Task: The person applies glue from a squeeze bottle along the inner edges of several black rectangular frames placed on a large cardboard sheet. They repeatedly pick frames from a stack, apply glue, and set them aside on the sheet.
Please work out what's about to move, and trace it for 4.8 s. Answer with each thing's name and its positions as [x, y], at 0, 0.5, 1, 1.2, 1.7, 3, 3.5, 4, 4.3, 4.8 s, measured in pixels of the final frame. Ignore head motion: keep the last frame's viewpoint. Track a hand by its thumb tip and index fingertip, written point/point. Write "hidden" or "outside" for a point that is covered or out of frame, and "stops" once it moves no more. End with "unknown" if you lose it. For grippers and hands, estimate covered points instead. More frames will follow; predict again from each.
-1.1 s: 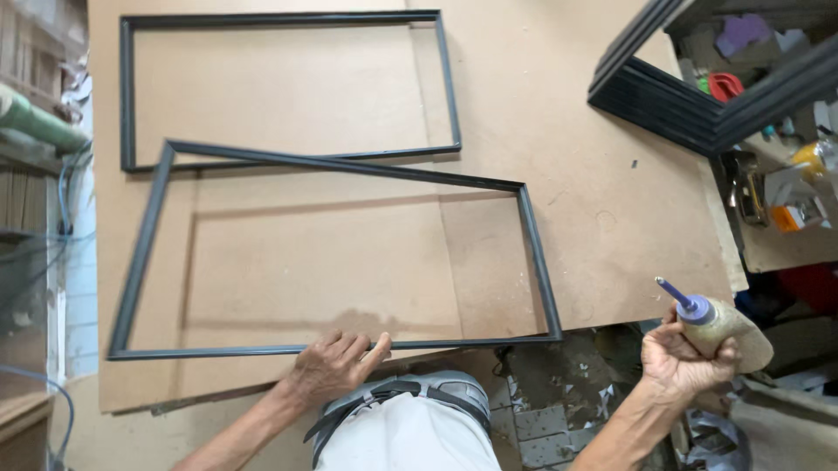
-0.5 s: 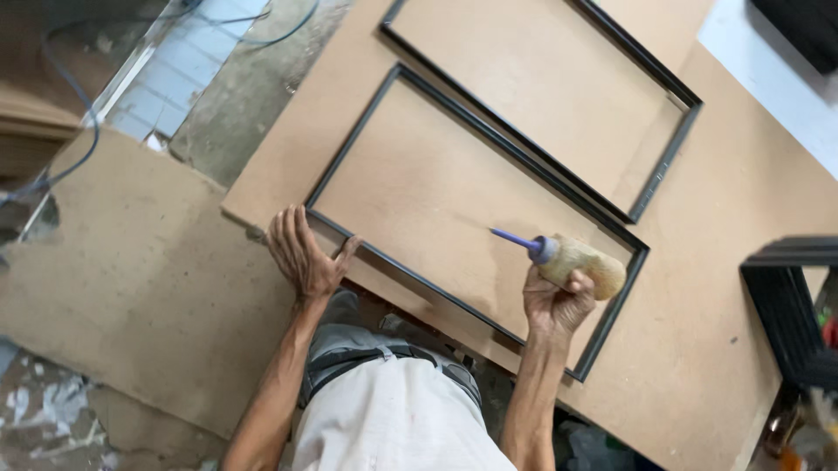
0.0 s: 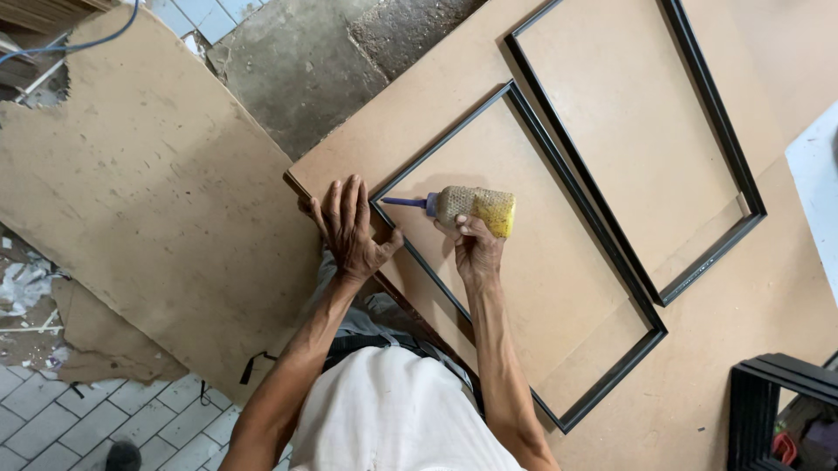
glue squeeze bottle with purple nozzle: [469, 209] [476, 206] [575, 134] [551, 161] [629, 296] [547, 443] [540, 303] [410, 146] [472, 264] [578, 440]
left hand: [401, 226]/[360, 182] [397, 239]/[357, 199] [388, 246]/[350, 205] [386, 242]/[346, 200] [362, 218]/[325, 182] unknown
right hand: [465, 229]/[468, 217] [464, 221]/[486, 187] [557, 142]/[583, 127] [522, 159]/[568, 140] [611, 285]/[640, 286] [535, 432]/[573, 427] [529, 311]/[537, 296] [403, 165]/[410, 143] [468, 271]/[474, 252] [573, 442]/[576, 443]

